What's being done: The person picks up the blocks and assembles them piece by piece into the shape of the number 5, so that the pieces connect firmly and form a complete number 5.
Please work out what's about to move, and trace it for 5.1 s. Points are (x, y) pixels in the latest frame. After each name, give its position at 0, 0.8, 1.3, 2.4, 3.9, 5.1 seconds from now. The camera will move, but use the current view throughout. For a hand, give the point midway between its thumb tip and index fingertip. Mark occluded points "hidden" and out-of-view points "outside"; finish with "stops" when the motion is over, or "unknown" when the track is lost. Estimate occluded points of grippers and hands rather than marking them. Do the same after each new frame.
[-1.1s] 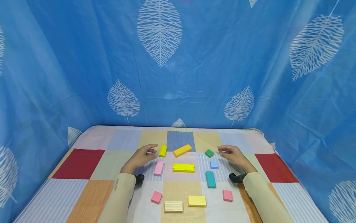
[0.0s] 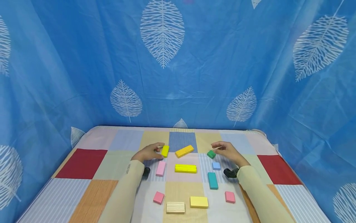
right hand: (214, 149) (203, 147) (195, 147) (192, 149) stops

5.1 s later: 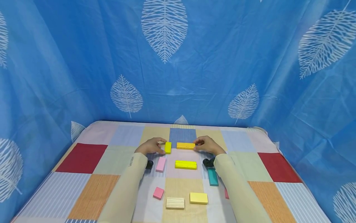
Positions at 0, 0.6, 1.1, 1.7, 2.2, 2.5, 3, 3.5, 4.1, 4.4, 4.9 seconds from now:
small green square block: (212, 151) (212, 151) (212, 151) (212, 151) (212, 151) (212, 151) (212, 151) (212, 151) (211, 150) (210, 149) (206, 147)
right hand: (195, 147) (195, 147) (194, 147) (195, 147) (198, 139) (203, 136) (213, 142) (216, 150) (215, 151) (213, 150) (209, 148)

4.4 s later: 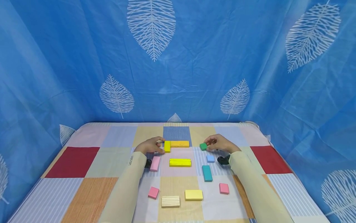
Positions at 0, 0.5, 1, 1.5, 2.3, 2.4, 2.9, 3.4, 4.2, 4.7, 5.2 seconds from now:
small green square block: (203, 146) (199, 144) (195, 144) stops
left hand: (165, 147) (165, 148) (165, 148) (165, 148) (165, 148) (165, 148) (165, 147) (164, 145) (160, 149) (159, 153) (155, 160)
right hand: (207, 147) (202, 145) (199, 145) (196, 145) (195, 145) (195, 145) (195, 144) (195, 144) (195, 144) (195, 148) (192, 154)

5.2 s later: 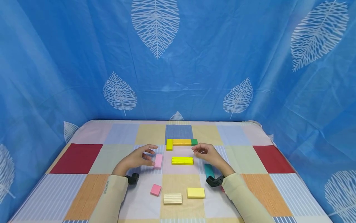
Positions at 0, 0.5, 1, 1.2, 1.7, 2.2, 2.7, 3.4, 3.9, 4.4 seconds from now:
light pink rectangular block: (158, 161) (158, 161) (158, 162) (158, 162) (160, 161) (164, 160) (167, 158) (168, 156) stops
left hand: (158, 157) (156, 162) (156, 163) (156, 163) (158, 163) (162, 161) (164, 159) (166, 158) stops
right hand: (195, 152) (193, 159) (193, 162) (193, 162) (195, 161) stops

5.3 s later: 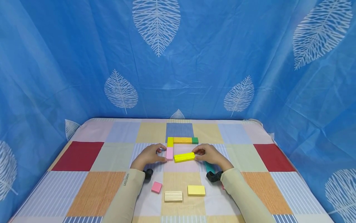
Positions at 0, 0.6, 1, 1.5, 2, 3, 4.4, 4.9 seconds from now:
right hand: (194, 157) (194, 156) (194, 156) (195, 156) (200, 154) (215, 149) (216, 156) (216, 155)

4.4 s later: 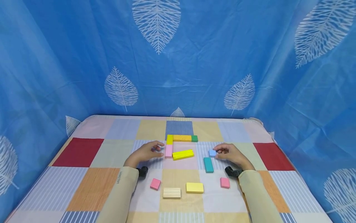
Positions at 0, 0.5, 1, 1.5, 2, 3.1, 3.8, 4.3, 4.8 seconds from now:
small light blue square block: (212, 153) (212, 153) (212, 153) (213, 154) (212, 154) (209, 152) (205, 152) (201, 152) (198, 152)
left hand: (164, 152) (167, 159) (165, 164) (160, 176) (155, 187) stops
right hand: (216, 154) (216, 154) (216, 154) (216, 153) (217, 154) (213, 153) (209, 153) (206, 152) (203, 153)

